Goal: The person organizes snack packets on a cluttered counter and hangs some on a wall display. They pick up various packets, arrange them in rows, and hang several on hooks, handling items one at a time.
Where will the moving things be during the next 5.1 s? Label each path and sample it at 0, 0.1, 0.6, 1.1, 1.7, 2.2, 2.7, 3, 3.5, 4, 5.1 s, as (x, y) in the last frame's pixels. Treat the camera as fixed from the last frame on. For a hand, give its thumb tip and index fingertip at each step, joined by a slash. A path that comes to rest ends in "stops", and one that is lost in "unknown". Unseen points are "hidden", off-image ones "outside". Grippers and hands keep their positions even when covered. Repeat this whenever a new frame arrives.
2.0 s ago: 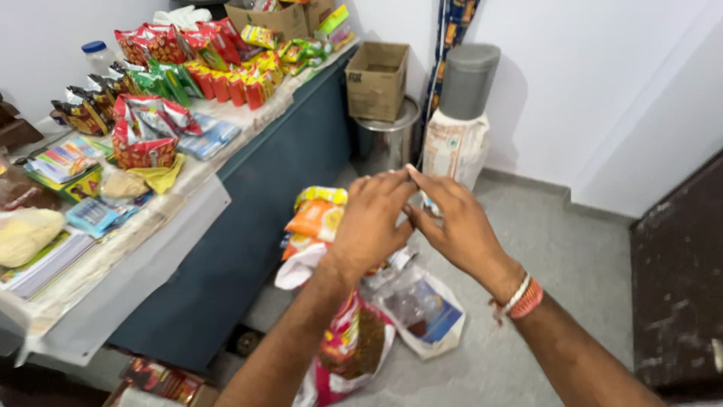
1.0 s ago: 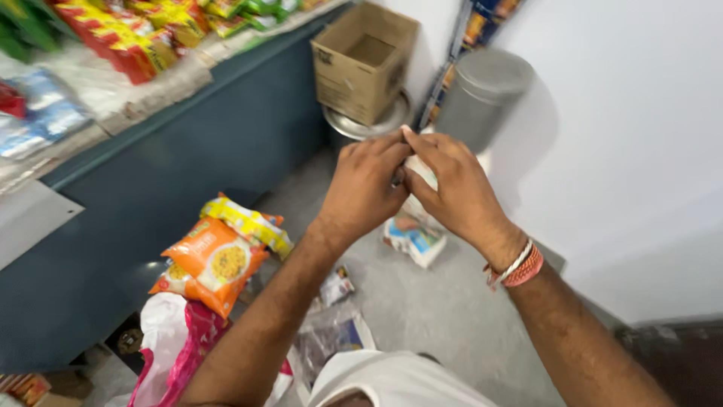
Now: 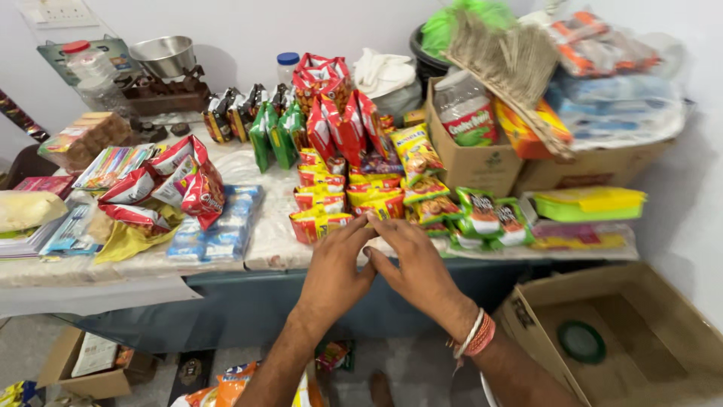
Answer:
bunch of red snack packets: (345, 127) (345, 127) (327, 120) (330, 121) (214, 72) (209, 127) (221, 139) (217, 129) (215, 122) stops
strip of red tomato chips packets: (167, 188) (167, 188) (167, 188) (167, 188) (167, 188) (167, 188) (167, 188) (167, 188) (167, 188) (186, 203) (184, 109)
left hand: (372, 261)/(373, 227) (363, 229)/(363, 199) (317, 144)/(295, 133) (320, 143)/(318, 144) (196, 96)/(193, 96) (205, 148)/(197, 151) (214, 175)/(213, 162) (213, 167)/(206, 155) (161, 177)/(150, 170) (223, 226)/(201, 225) (189, 129)/(159, 97)
right hand: (370, 255)/(370, 213) (361, 222)/(359, 186) (351, 127)/(365, 106) (338, 142)/(358, 123) (231, 108)/(247, 82) (224, 154)/(232, 138) (240, 170)/(244, 163) (244, 161)/(244, 146) (231, 188)/(222, 166) (223, 221)/(217, 194) (203, 73)/(190, 59)

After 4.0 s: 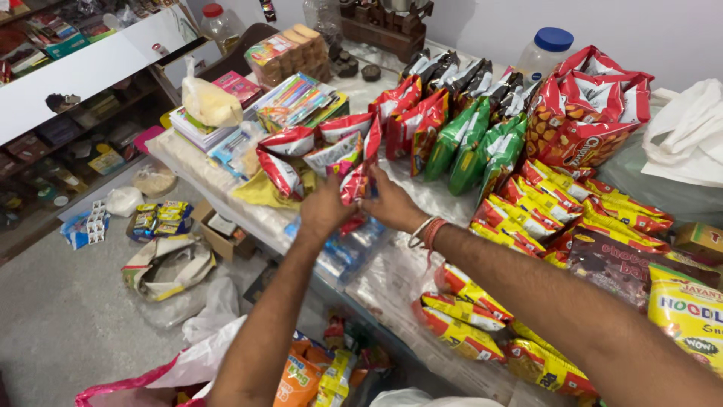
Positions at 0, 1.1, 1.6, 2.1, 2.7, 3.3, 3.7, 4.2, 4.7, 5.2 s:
strip of red tomato chips packets: (333, 162) (387, 103) (485, 92) (553, 82) (584, 70) (656, 110) (628, 121) (624, 234) (621, 241) (605, 254)
left hand: (358, 204)/(337, 187) (377, 117)/(357, 51) (442, 67)/outside (530, 68)/outside (513, 66)/(526, 35) (517, 83)/(561, 54) (466, 65)/(528, 53) (571, 156)/(569, 126) (591, 214)/(587, 172) (567, 215)/(570, 176)
right hand: (360, 203)/(372, 162) (469, 33)/outside (496, 98)/outside (548, 64)/outside (642, 33)/outside (711, 50)/outside (694, 129)/(702, 55) (651, 254)/(617, 199) (642, 250)/(629, 203) (636, 268)/(691, 266)

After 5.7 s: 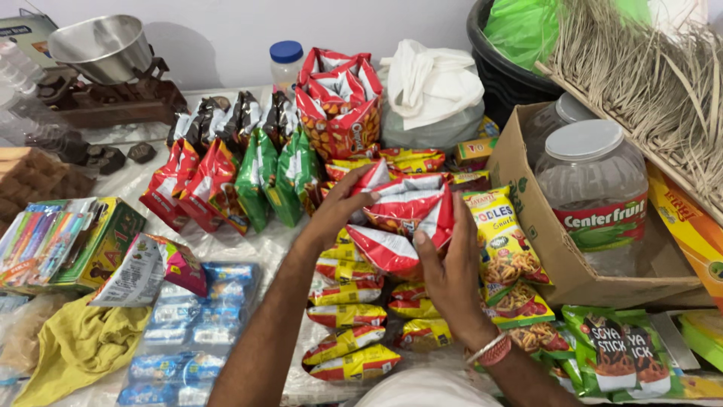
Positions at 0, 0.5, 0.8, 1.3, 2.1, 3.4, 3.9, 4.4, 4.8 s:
strip of red tomato chips packets: (401, 220) (388, 192) (372, 188) (329, 64) (336, 73) (326, 94) stops
pink snack packet: (151, 271) (151, 271) (151, 271) (151, 271) (151, 271) (151, 271) (144, 300) (172, 283) (276, 263)
left hand: (372, 197)/(374, 168) (355, 184)/(343, 162) (341, 178)/(336, 157) (309, 60)/(283, 52) (293, 61)/(277, 68) (218, 292)/(199, 274) (165, 298)/(137, 298) (91, 339)/(62, 317) (233, 332)/(221, 310)
right hand: (418, 234)/(459, 197) (431, 181)/(446, 167) (424, 188)/(434, 173) (363, 34)/(368, 33) (367, 49)/(397, 34) (235, 310)/(221, 281) (241, 326)/(231, 290) (241, 303)/(232, 233) (285, 238)/(273, 230)

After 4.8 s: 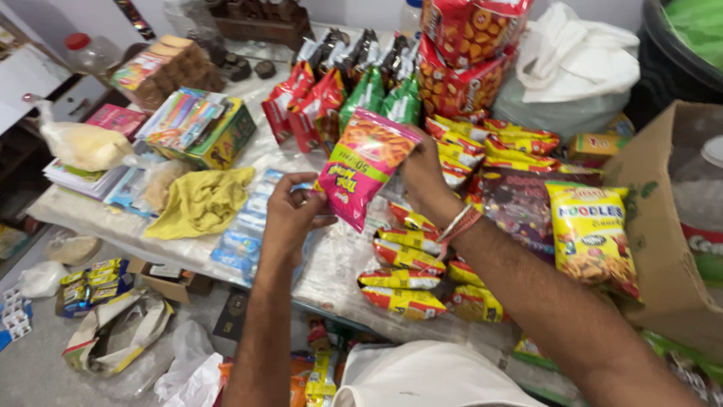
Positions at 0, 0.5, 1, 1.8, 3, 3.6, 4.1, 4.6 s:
pink snack packet: (364, 166) (379, 194) (395, 184) (272, 275) outside outside outside outside
left hand: (320, 195)/(315, 177) (385, 198)/(383, 174) (397, 181)/(398, 169) (246, 282)/(268, 265) outside outside outside outside
right hand: (386, 141)/(379, 131) (393, 175)/(388, 160) (420, 163)/(420, 146) (282, 270)/(273, 246) outside outside outside outside

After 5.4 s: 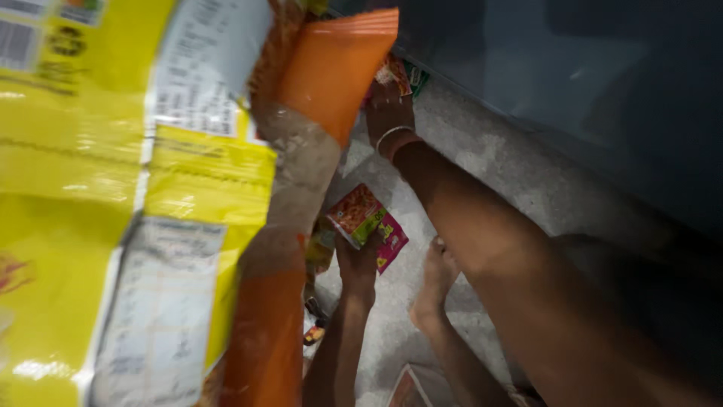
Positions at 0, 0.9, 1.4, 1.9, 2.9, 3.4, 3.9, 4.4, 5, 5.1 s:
pink snack packet: (368, 226) (374, 250) hidden hidden hidden hidden hidden hidden hidden hidden
pink snack packet: (389, 79) (373, 213) (360, 200) (363, 229) hidden hidden hidden hidden hidden hidden
strip of green snack packets: (415, 79) (415, 79) (415, 79) (385, 105) hidden hidden hidden hidden hidden hidden
left hand: (378, 232)/(356, 211) (361, 216)/(379, 205) (345, 216)/(353, 205) (353, 242)/(349, 223) unknown
right hand: (374, 120)/(370, 102) (364, 234)/(382, 182) (394, 143)/(392, 133) (409, 164)/(410, 161) unknown

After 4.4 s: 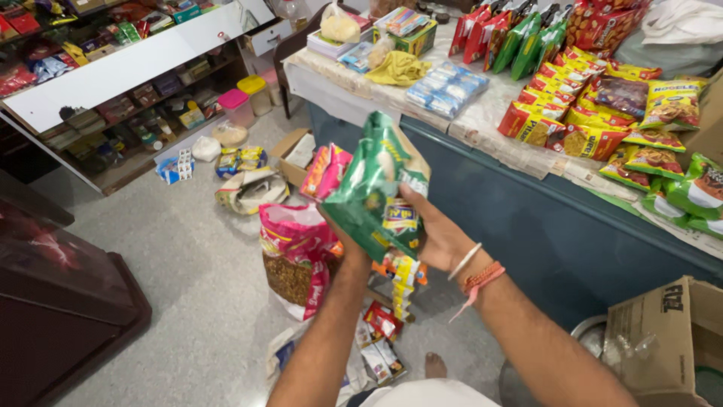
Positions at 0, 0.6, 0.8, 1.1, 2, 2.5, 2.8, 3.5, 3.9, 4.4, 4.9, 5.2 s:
pink snack packet: hidden hidden hidden hidden hidden hidden hidden hidden hidden (550, 54) (573, 53) (579, 56)
pink snack packet: (325, 173) (329, 188) (341, 193) (349, 200) (501, 156) (553, 118) (567, 91) (546, 55) (538, 51) (532, 51) (553, 52) (555, 57)
strip of green snack packets: (382, 190) (394, 193) (399, 200) (416, 201) (612, 138) (666, 92) (653, 61) (617, 28) (612, 30) (656, 19) (675, 12) (635, 29)
left hand: (346, 188)/(341, 175) (347, 204)/(335, 181) (354, 214)/(341, 193) (364, 218)/(358, 200) (507, 155)/(501, 143) (560, 112)/(547, 109) (572, 75)/(571, 80) (547, 42)/(551, 51) (535, 39)/(541, 45) (527, 41)/(533, 46) (551, 42)/(555, 48) (554, 48)/(560, 53)
right hand: (405, 187)/(386, 194) (424, 191)/(404, 184) (413, 192)/(395, 193) (420, 218)/(424, 186) (607, 155)/(592, 152) (655, 113)/(648, 112) (646, 85)/(642, 87) (617, 62)/(620, 69) (613, 62)/(617, 69) (662, 42)/(669, 48) (684, 36)/(688, 43) (638, 58)/(638, 69)

